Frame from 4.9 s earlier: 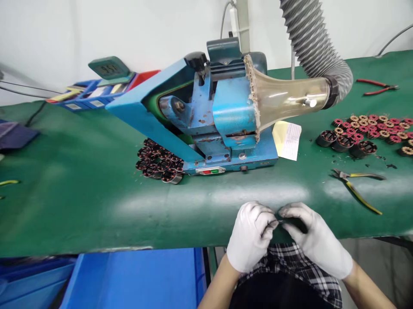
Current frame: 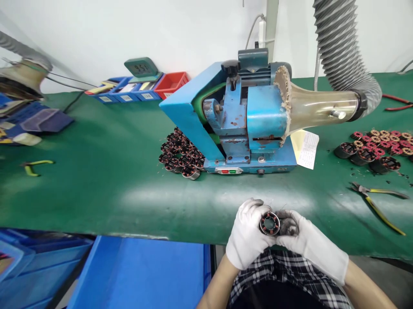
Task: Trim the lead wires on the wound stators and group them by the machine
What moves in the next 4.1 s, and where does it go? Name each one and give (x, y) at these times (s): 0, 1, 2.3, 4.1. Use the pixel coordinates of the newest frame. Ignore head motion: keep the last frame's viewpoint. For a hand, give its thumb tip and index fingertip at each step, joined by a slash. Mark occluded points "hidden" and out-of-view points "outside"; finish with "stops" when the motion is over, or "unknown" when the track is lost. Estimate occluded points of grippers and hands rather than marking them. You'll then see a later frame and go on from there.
wound stator with metal shell: (270, 224) (278, 225) (275, 223) (277, 236)
left hand: (276, 233)/(272, 213) (277, 231)/(284, 213) (274, 233)/(283, 228) unknown
right hand: (275, 237)/(274, 217) (286, 220)/(282, 226) (290, 225)/(285, 230) (288, 227)/(292, 239)

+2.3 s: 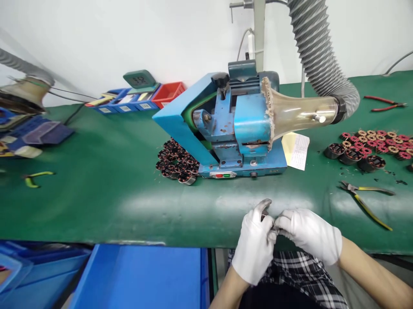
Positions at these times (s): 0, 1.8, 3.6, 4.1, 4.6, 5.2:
wound stator with metal shell: (267, 223) (267, 235) (259, 226) (262, 226) (269, 226) (271, 230)
yellow-handled cutting pliers: (359, 194) (359, 194) (359, 194) hidden hidden (296, 245)
right hand: (281, 224)/(277, 230) (277, 226)/(281, 237) (281, 209)/(276, 205) unknown

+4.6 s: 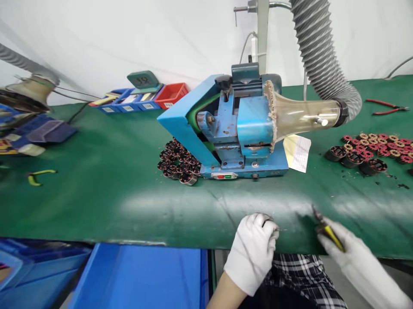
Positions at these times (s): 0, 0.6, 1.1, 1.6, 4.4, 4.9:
yellow-handled cutting pliers: hidden (297, 248) (298, 248) (304, 240) hidden (291, 246)

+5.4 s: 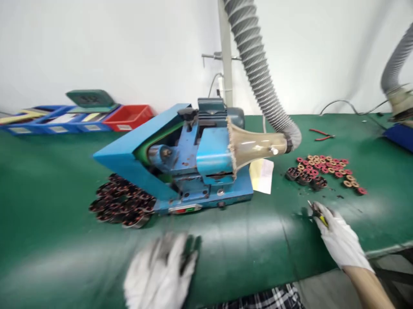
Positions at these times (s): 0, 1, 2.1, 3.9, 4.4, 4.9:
wound stator with metal shell: (165, 251) (146, 231) stops
wound stator with metal shell: (292, 174) (257, 234) (232, 295) outside outside outside
yellow-handled cutting pliers: (319, 216) (319, 207) stops
left hand: (192, 250)/(187, 236) (234, 269)/(230, 240) (249, 283)/(244, 261) outside/(246, 306) outside outside
right hand: (320, 214)/(318, 205) (258, 242)/(255, 237) (273, 245)/(258, 248) (289, 223)/(276, 228) outside (256, 254)/(264, 273)

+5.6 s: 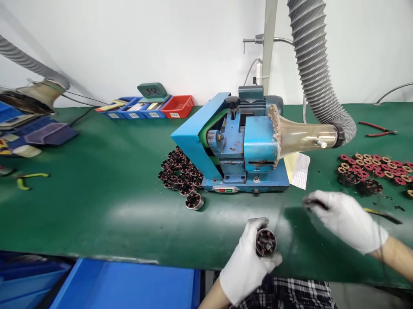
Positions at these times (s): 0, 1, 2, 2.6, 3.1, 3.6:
wound stator with metal shell: (265, 242) (267, 228) stops
left hand: (271, 255)/(269, 230) (272, 239)/(265, 207) (278, 242)/(272, 213) (275, 239)/(273, 218) (274, 235)/(273, 210) (274, 233)/(274, 213)
right hand: (308, 205)/(301, 209) (273, 211)/(272, 214) (299, 195)/(298, 194) (287, 213)/(288, 218) (280, 236)/(273, 232) (283, 231)/(274, 237)

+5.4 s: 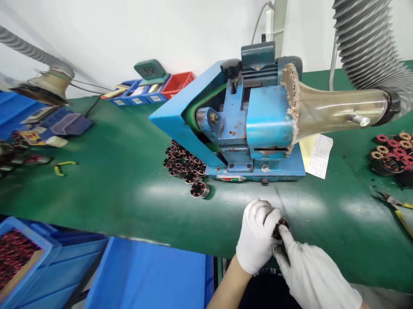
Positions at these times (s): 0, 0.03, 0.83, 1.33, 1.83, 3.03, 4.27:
wound stator with metal shell: (280, 228) (280, 229) (275, 219) (275, 222) (274, 223) (274, 225) hidden
left hand: (279, 223)/(281, 214) (279, 222)/(281, 215) (287, 228)/(276, 209) (287, 232)/(278, 213) (284, 237)/(279, 206) (285, 235)/(281, 220) (315, 245)/(306, 209)
right hand: (281, 248)/(275, 229) (281, 248)/(276, 229) (301, 211)/(298, 213) (295, 204)/(298, 210) (289, 199)/(288, 202) (292, 226)/(283, 227) unknown

